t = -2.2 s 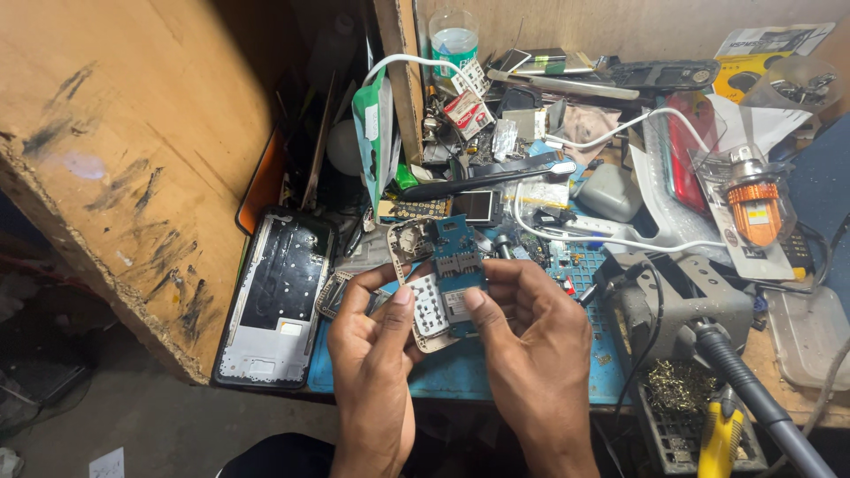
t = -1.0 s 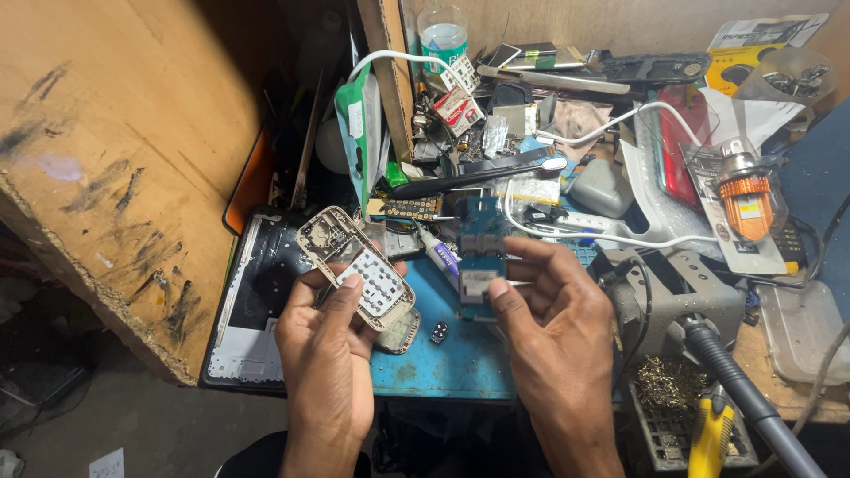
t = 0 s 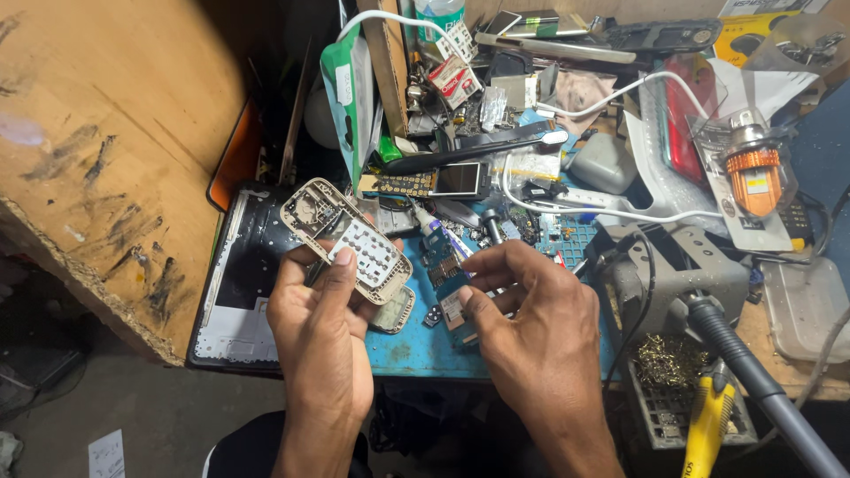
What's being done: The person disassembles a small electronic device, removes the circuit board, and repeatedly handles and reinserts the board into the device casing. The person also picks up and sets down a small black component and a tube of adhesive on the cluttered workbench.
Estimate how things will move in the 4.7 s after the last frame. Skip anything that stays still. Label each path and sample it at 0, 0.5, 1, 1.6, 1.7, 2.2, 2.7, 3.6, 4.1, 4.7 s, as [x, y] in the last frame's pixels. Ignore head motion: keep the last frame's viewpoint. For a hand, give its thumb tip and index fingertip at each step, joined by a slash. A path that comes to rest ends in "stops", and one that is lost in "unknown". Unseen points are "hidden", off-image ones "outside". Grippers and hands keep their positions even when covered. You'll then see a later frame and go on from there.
blue phone circuit board: [450, 288] [444, 298] [441, 297] [458, 337] [458, 337] [458, 337] [458, 337] [458, 337] [458, 337] hidden
beige phone inner frame: [345, 242] [359, 240] [369, 240] [427, 261] [428, 262] [412, 259] [380, 257] [383, 269] [432, 279] [412, 283]
white keypad membrane: [365, 254] [375, 254] [383, 256] [435, 276] [436, 277] [442, 270] [457, 259] [441, 270] [449, 272] [421, 290]
left hand: [346, 252]/[342, 233] [357, 250]/[354, 241] [369, 249]/[367, 236] [419, 271]/[416, 261] [420, 273]/[420, 262] [390, 263]/[404, 252] [356, 257]/[369, 243] [357, 267]/[370, 254] [412, 279]/[420, 268] [419, 305]/[396, 263]
right hand: [468, 293]/[473, 261] [463, 300]/[473, 279] [459, 298]/[476, 279] [440, 277]/[463, 258] [446, 277]/[463, 263] [453, 272]/[465, 258] [467, 264]/[473, 259] [469, 282]/[460, 263] [468, 273]/[466, 255] [436, 306]/[450, 268]

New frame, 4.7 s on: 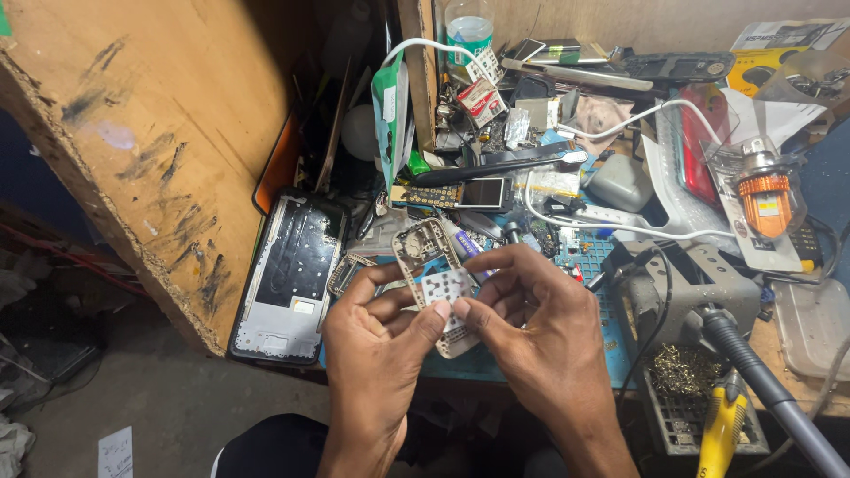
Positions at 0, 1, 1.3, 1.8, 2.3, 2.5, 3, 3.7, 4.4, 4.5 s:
blue phone circuit board: hidden [457, 303] [457, 305] [474, 288] [466, 282] [463, 282] [423, 275] [357, 287] [345, 305] [343, 303]
beige phone inner frame: [438, 287] [334, 262] [333, 267] [376, 274] [379, 275] [371, 277] [375, 295] [348, 283] [333, 308] [330, 305]
white keypad membrane: [446, 293] [343, 270] [341, 273] [383, 281] [385, 283] [377, 282] [379, 302] hidden hidden hidden
left hand: [445, 307]/[422, 268] [339, 274]/[318, 248] [337, 279]/[319, 253] [380, 287]/[362, 258] [382, 287]/[366, 254] [370, 287]/[358, 258] [373, 304]/[361, 277] [344, 301]/[353, 271] [322, 296]/[346, 268] [320, 298]/[341, 268]
right hand: [461, 308]/[474, 274] [451, 336]/[456, 281] [457, 347]/[454, 287] [490, 310]/[481, 272] [495, 294]/[491, 258] [479, 292]/[486, 251] [444, 300]/[451, 266] [361, 341]/[364, 301] [428, 304]/[427, 294] [389, 326]/[401, 317]

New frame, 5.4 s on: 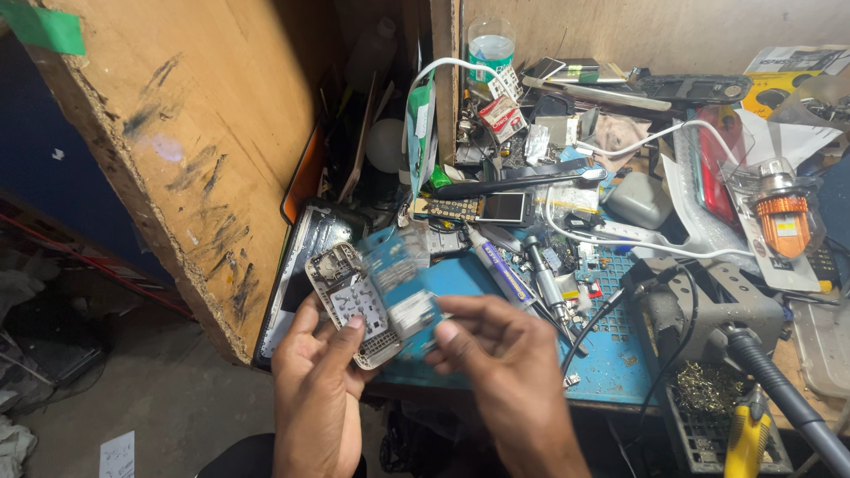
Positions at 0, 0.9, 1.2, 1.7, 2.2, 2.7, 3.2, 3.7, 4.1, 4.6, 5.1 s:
blue phone circuit board: [402, 288] [404, 293] [381, 312] [364, 338] [359, 338] [424, 386] [399, 347] [378, 325] [359, 305] [355, 299] [368, 297]
beige phone inner frame: [353, 305] [361, 306] [350, 330] [334, 357] [329, 357] [392, 399] [371, 365] [369, 331] [355, 326] stops
white keypad membrane: [359, 308] [366, 314] [345, 330] [331, 360] [328, 360] [389, 404] [370, 369] hidden hidden hidden hidden
gold phone front cover with keys: [446, 324] [446, 324] [446, 324] [406, 312] [449, 275] [472, 270] [447, 291] [401, 305] [391, 303] [396, 306] [413, 303]
left hand: [356, 312]/[351, 276] [369, 314]/[364, 280] [381, 334]/[350, 294] [365, 355]/[332, 312] [360, 361]/[327, 318] [419, 401]/[389, 353] [399, 364]/[371, 329] [394, 328]/[372, 294] [368, 323]/[358, 296] [378, 317]/[361, 291] [380, 317]/[370, 284]
right hand: [439, 329]/[436, 305] [436, 329]/[437, 318] [430, 335]/[424, 331] [413, 342]/[423, 295] [478, 284]/[463, 279] [488, 296]/[491, 272] [463, 320]/[463, 293] [421, 349]/[423, 321] [400, 346]/[401, 318] [426, 334]/[422, 316] [434, 333]/[434, 320]

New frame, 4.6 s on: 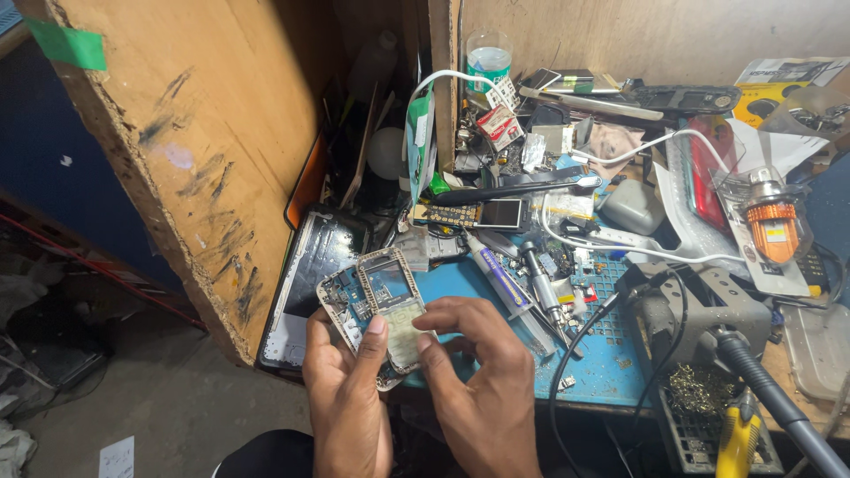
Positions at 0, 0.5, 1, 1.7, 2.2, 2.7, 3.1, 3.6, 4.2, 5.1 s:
blue phone circuit board: [356, 303] [369, 300] [380, 314] [384, 309] [387, 316] [395, 311] [379, 310] [387, 309] [400, 301] [402, 298]
beige phone inner frame: [351, 328] [356, 328] [357, 326] [359, 328] [361, 329] [366, 327] [351, 331] [357, 330] [375, 316] [376, 312]
white keypad membrane: hidden hidden [353, 326] [361, 336] [364, 337] [366, 330] [348, 331] [359, 332] [375, 322] [374, 317]
gold phone front cover with keys: [396, 309] [412, 307] [441, 293] [429, 301] [434, 308] [461, 292] [488, 266] [443, 288] [439, 282] [433, 277]
left hand: [378, 320]/[362, 295] [380, 320]/[370, 288] [382, 323]/[376, 285] [406, 328]/[377, 291] [404, 330]/[377, 291] [396, 333]/[381, 290] [385, 334]/[353, 294] [394, 333]/[366, 292] [403, 322]/[377, 292] [405, 314]/[381, 289]
right hand: [426, 337]/[421, 319] [433, 336]/[433, 323] [460, 323]/[465, 310] [449, 324]/[455, 307] [452, 321]/[464, 300] [485, 312]/[489, 293] [513, 292]/[516, 275] [472, 321]/[468, 292] [461, 328]/[464, 286] [443, 329]/[444, 296]

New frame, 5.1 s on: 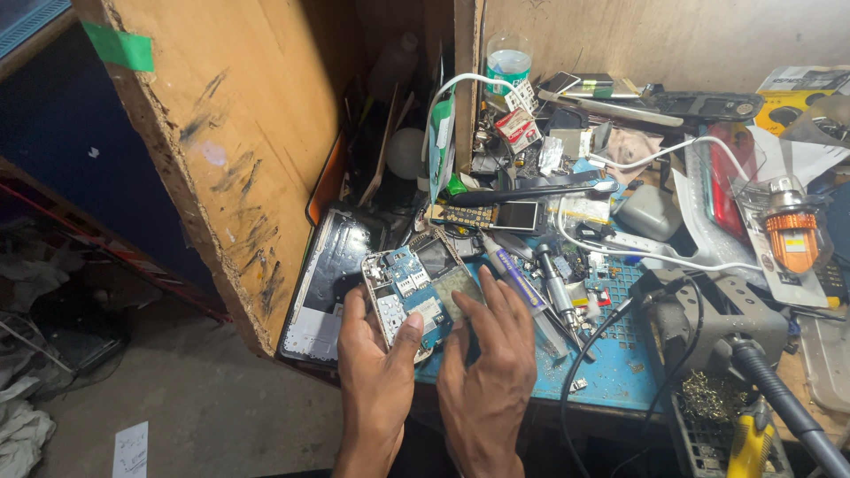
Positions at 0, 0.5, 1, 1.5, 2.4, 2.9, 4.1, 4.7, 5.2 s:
blue phone circuit board: [418, 296] [413, 285] [408, 284] [407, 281] [401, 280] [410, 282] [426, 275] [507, 261] [548, 271]
beige phone inner frame: [392, 309] [386, 303] [381, 305] [378, 303] [373, 300] [381, 301] [395, 305] [413, 304] [422, 293]
white keypad membrane: [390, 315] [388, 315] [386, 315] [381, 312] [377, 310] [384, 308] [393, 309] [417, 312] [427, 302]
left hand: [421, 313]/[397, 287] [415, 314]/[403, 293] [413, 314]/[401, 289] [408, 309]/[401, 292] [402, 306]/[400, 288] [410, 305]/[403, 284] [407, 297]/[413, 282] [419, 294]/[432, 277] [416, 287]/[431, 262]
right hand: [459, 328]/[460, 296] [422, 363]/[428, 315] [425, 362]/[419, 314] [424, 360]/[415, 307] [417, 337]/[417, 294] [433, 316]/[432, 283] [445, 301]/[452, 287] [525, 292]/[529, 280] [562, 295]/[560, 277]

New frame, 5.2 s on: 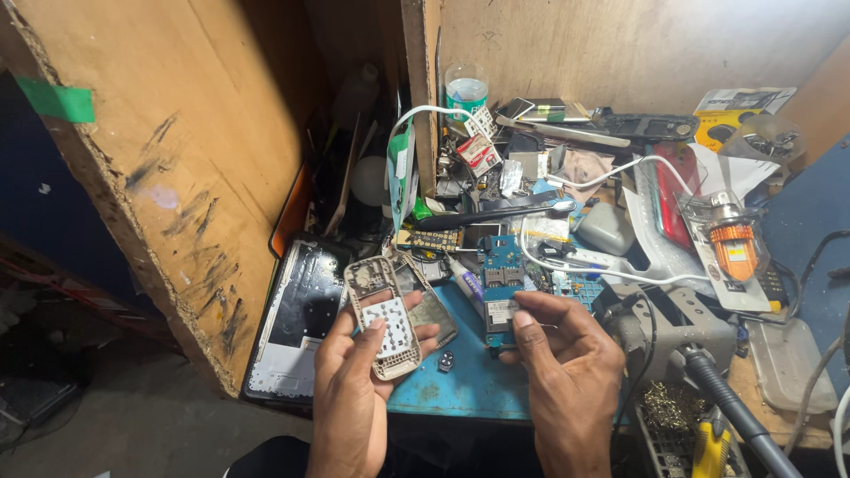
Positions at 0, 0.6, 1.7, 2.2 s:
blue phone circuit board: [503, 291] [439, 319] [397, 329] [395, 331]
beige phone inner frame: [382, 319] [349, 320] [347, 330] [355, 332]
white keypad membrane: [388, 328] [357, 330] [355, 341] [359, 341]
left hand: [375, 313]/[391, 288] [344, 319]/[355, 296] [341, 328]/[358, 305] [350, 328]/[364, 308]
right hand: [517, 314]/[515, 296] [459, 342]/[458, 319] [412, 365]/[414, 336] [408, 367]/[415, 344]

